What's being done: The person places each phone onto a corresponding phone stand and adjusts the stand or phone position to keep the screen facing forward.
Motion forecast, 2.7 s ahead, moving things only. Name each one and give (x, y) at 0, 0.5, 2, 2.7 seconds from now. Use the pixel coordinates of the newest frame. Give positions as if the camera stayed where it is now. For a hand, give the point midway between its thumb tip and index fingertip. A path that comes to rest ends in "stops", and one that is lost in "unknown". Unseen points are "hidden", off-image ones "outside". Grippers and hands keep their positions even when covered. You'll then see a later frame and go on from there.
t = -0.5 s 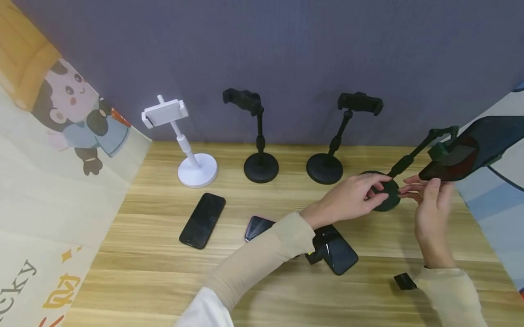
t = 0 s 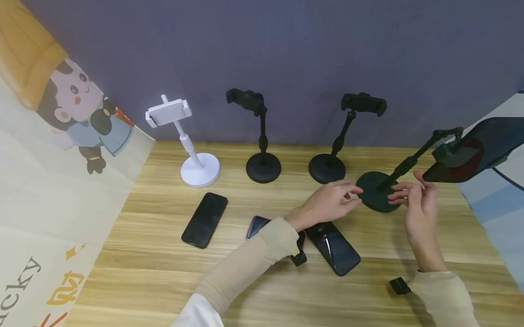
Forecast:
left hand: (367, 199) (338, 194) (333, 180) (331, 181)
right hand: (421, 179) (391, 181) (389, 111) (377, 95)

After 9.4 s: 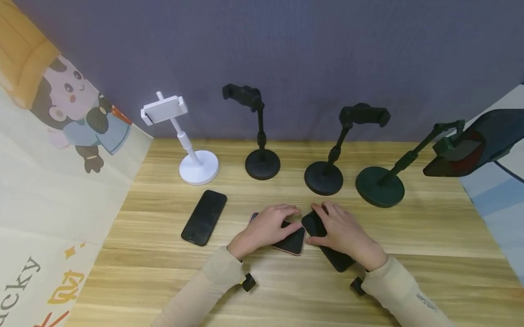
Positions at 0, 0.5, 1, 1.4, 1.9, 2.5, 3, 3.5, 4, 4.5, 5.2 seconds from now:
black smartphone: (330, 240) (330, 239) (331, 237) (330, 232) (329, 218) (331, 201) (332, 193) (332, 189) (335, 185) (339, 184) (341, 182)
left hand: (304, 219) (305, 219) (309, 219) (313, 223) (314, 217) (317, 212) (326, 207) (327, 204) (326, 200) (330, 194) (333, 193)
right hand: (313, 224) (313, 223) (320, 216) (323, 210) (326, 197) (334, 183) (339, 178) (340, 174) (344, 169) (348, 168) (350, 167)

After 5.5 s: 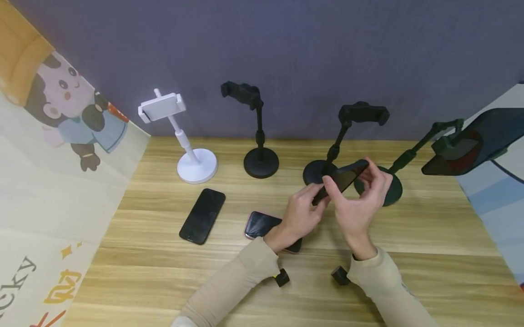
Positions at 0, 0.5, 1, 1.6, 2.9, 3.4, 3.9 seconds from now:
black smartphone: (341, 181) (352, 181) (350, 184) (350, 185) (357, 173) (368, 143) (371, 127)
left hand: (334, 194) (327, 177) (339, 138) (354, 112) (358, 110) stops
right hand: (350, 167) (365, 166) (363, 169) (362, 169) (368, 158) (379, 125) (382, 103)

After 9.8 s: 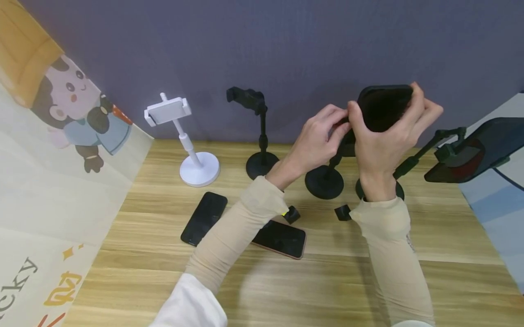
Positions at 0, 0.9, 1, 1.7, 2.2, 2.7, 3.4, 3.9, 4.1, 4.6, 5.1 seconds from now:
left hand: (358, 121) (356, 119) (357, 120) (360, 121) (360, 120) (358, 121) (352, 126) (339, 147) (336, 156) (324, 183) (312, 199)
right hand: (386, 89) (393, 111) (392, 115) (391, 118) (392, 119) (386, 123) (354, 159) (335, 172) (331, 177) (326, 188) (323, 189)

